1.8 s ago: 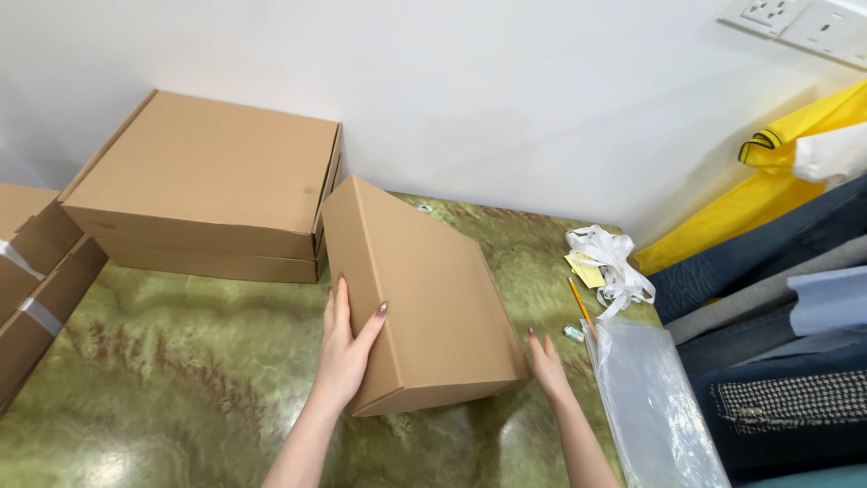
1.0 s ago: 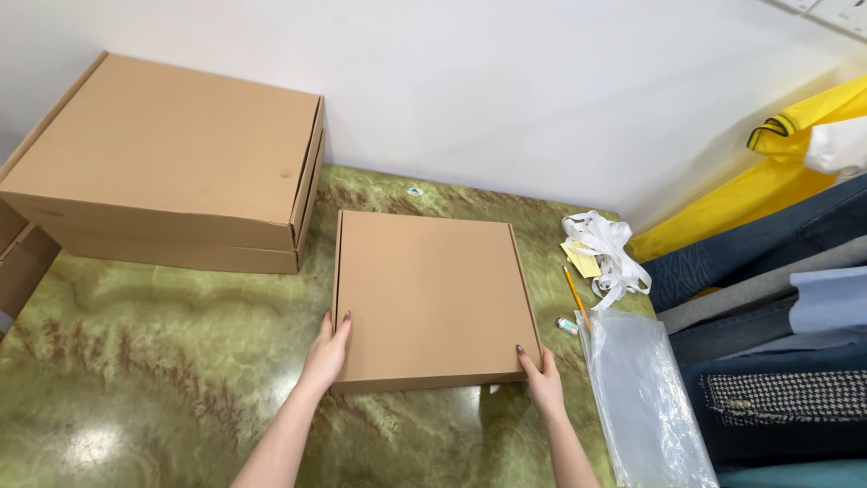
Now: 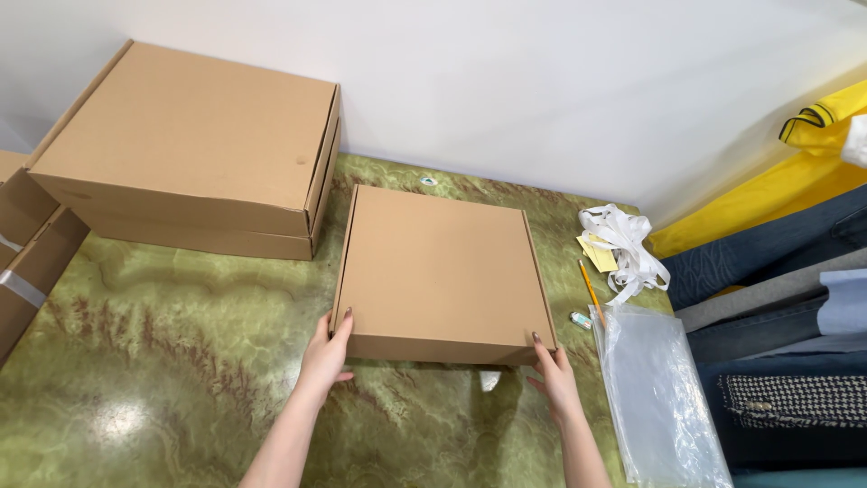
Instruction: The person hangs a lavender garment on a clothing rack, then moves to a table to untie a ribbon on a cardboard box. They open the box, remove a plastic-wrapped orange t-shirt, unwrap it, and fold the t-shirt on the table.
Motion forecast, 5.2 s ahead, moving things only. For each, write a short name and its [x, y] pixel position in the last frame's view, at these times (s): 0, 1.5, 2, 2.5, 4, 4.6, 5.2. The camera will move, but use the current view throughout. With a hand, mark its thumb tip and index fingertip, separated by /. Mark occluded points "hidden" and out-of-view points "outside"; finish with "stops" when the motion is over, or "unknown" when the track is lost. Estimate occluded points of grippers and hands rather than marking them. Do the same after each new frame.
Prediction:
brown cardboard mailer box: [442, 274] [446, 244] [442, 206] [438, 198] [432, 172] stops
clear plastic zip bag: hidden [438, 276] [438, 276] [438, 276] [423, 227] [414, 232] [427, 229]
folded orange t-shirt: hidden [469, 277] [469, 277] [469, 277] [453, 227] [432, 224] [435, 227]
left hand: [349, 311]/[337, 309] [393, 323]/[383, 301] [407, 356]/[382, 307] [396, 330]/[379, 295] [380, 229]/[373, 234] [381, 217]/[363, 226] [391, 225]/[387, 215]
right hand: [537, 340]/[538, 337] [644, 183]/[652, 159] [570, 156]/[633, 137] [547, 166]/[544, 183] [459, 246]/[479, 223] [463, 213]/[491, 215] [474, 218]/[480, 221]

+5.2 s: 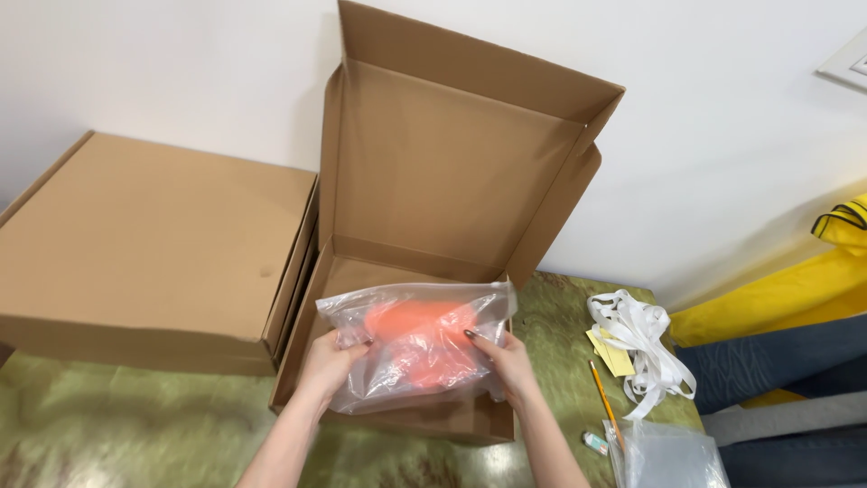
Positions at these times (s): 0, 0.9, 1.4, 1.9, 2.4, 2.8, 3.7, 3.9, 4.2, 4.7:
brown cardboard mailer box: [423, 258] [423, 258] [423, 258] [423, 258] [423, 258] [423, 258] [426, 247] [419, 256] [418, 292] [420, 340]
clear plastic zip bag: [413, 344] outside outside outside [92, 468] [64, 456] stops
folded orange t-shirt: [423, 343] outside outside outside [107, 449] [85, 454] stops
left hand: [368, 350]/[365, 334] outside outside outside outside/[58, 444] [79, 398]/[90, 379] [333, 169]/[328, 187] [328, 189]/[328, 204] [318, 254]/[313, 264] [273, 423]/[256, 355]
right hand: [467, 337]/[476, 336] outside outside outside [149, 484]/[183, 473] [290, 447]/[279, 439] [561, 211]/[553, 222] [555, 222]/[548, 235] [549, 278]/[551, 279] [554, 416]/[588, 374]

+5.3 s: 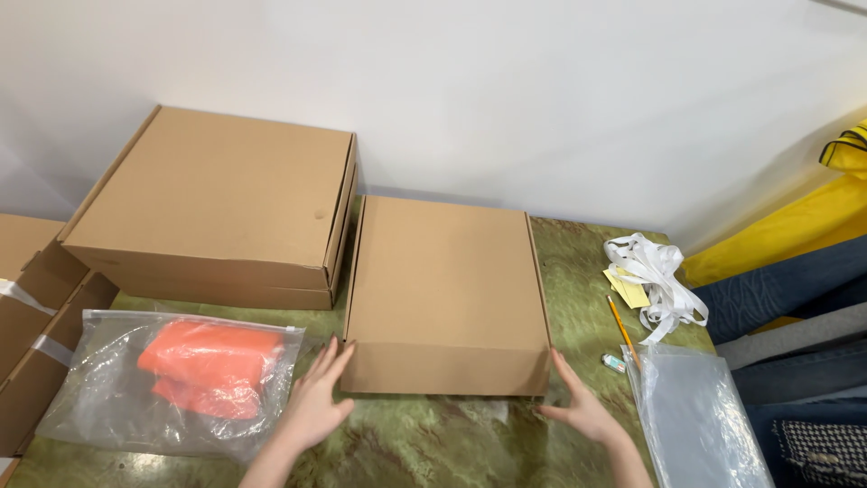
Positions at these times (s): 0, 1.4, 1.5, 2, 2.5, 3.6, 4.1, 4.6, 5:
brown cardboard mailer box: [446, 294] [478, 290] [478, 292] [480, 294] [477, 298] [462, 304] [483, 329] [469, 325] [465, 325]
left hand: [347, 404]/[354, 340] [351, 237]/[338, 219] [340, 227]/[355, 243] [336, 232]/[321, 278] [324, 226]/[337, 192] [377, 232]/[372, 211] [361, 293]/[329, 245] [384, 364]/[355, 310] [401, 384]/[359, 326]
right hand: [537, 411]/[552, 347] [641, 270]/[623, 273] [649, 268]/[636, 306] [650, 277]/[661, 326] [663, 305]/[650, 260] [529, 268]/[553, 242] [604, 343]/[642, 295] [566, 411]/[620, 363] [544, 401]/[584, 364]

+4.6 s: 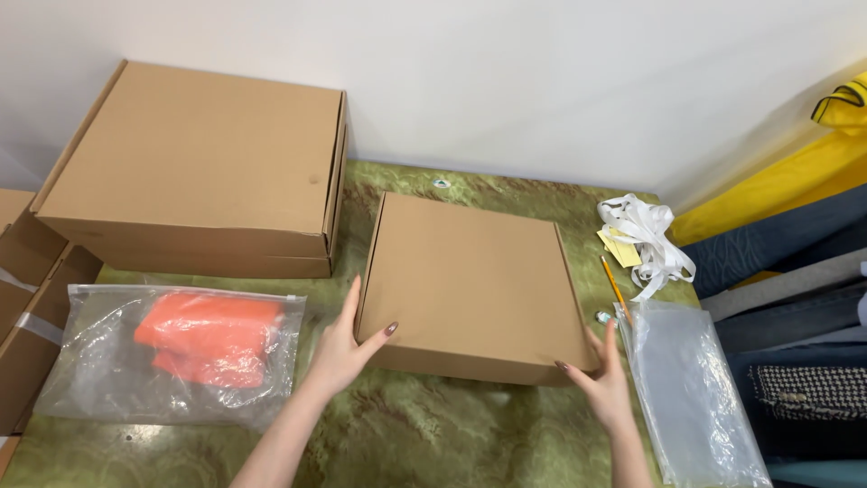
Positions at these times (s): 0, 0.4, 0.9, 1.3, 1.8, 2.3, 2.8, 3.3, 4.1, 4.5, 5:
brown cardboard mailer box: [469, 287] [463, 288] [516, 269] [434, 182] [228, 123] [227, 146] [216, 132] stops
clear plastic zip bag: [176, 357] [176, 357] [176, 357] [176, 357] [176, 357] [176, 357] [188, 363] [291, 363] [422, 329] [430, 331] [467, 358]
folded orange t-shirt: [210, 338] [210, 338] [210, 338] [210, 338] [210, 338] [210, 338] [206, 339] [292, 341] [414, 305] [410, 301] [432, 213]
left hand: [391, 328]/[356, 275] [406, 347]/[360, 292] [437, 323]/[413, 266] [272, 221]/[262, 176] outside outside [88, 350]/[77, 351] [223, 373]/[231, 372] [359, 328]/[334, 320] [425, 339]/[416, 348] [510, 431]/[492, 408]
right hand: [565, 365]/[616, 319] [544, 357]/[581, 320] [615, 341]/[625, 309] [542, 272]/[555, 227] [264, 178]/[275, 139] [273, 206]/[324, 164] [275, 361]/[283, 356] [379, 349]/[374, 347] [502, 357]/[503, 351] [520, 347]/[505, 349] [549, 372]/[559, 404]

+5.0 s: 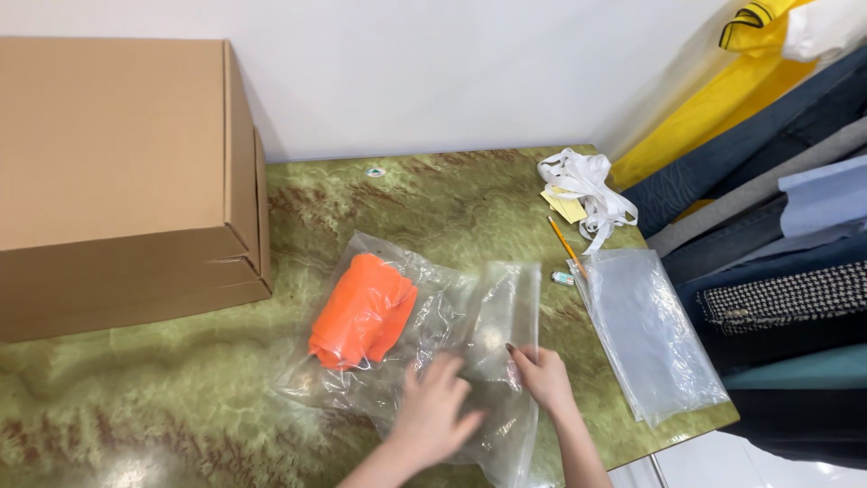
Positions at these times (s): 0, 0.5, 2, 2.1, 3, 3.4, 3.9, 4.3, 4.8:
clear plastic zip bag: [427, 352] [423, 335] [388, 273] [389, 270] [408, 260] [399, 267] [407, 270] [403, 273] [402, 275]
left hand: [480, 417]/[460, 397] [381, 361]/[384, 324] [518, 287]/[522, 277] [519, 289]/[517, 287] [527, 246]/[519, 250] [510, 242]/[500, 247] [492, 293]/[476, 262] [449, 367]/[444, 361] [428, 366]/[430, 375]
right hand: [511, 347]/[525, 377] [515, 363]/[505, 373] [516, 299]/[510, 300] [514, 299]/[510, 301] [451, 369]/[449, 378] [424, 401]/[426, 417] [422, 402]/[421, 420] [426, 397]/[424, 417] [469, 394]/[464, 383]

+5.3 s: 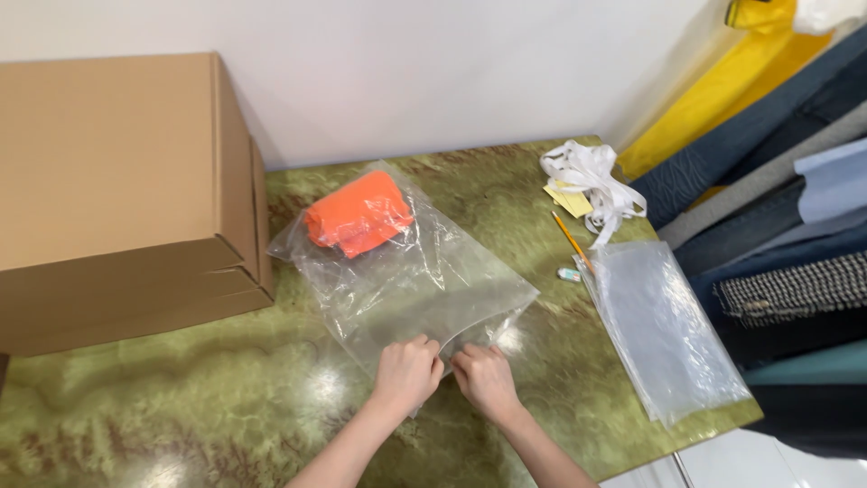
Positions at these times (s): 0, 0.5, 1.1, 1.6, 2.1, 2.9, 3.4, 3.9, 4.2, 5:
clear plastic zip bag: [400, 278] [396, 307] [385, 289] [391, 279] [396, 295] [385, 303] [385, 305] [390, 299] [393, 297] [388, 279]
folded orange t-shirt: [358, 213] [358, 213] [364, 229] [362, 239] [385, 277] [466, 383] [483, 406] [579, 415] [572, 371] [512, 229]
left hand: [432, 357]/[427, 364] [412, 385]/[402, 394] [366, 358]/[362, 352] [315, 276]/[296, 251] [330, 294]/[311, 268] [383, 323]/[364, 289] [396, 352]/[381, 318] stops
right hand: [459, 362]/[463, 373] [419, 381]/[403, 369] [333, 259]/[340, 223] [325, 257]/[335, 245] [365, 305]/[381, 244] [455, 410]/[493, 344] [467, 425]/[506, 387] [566, 423]/[608, 400] [561, 371]/[599, 353] [501, 258]/[526, 225]

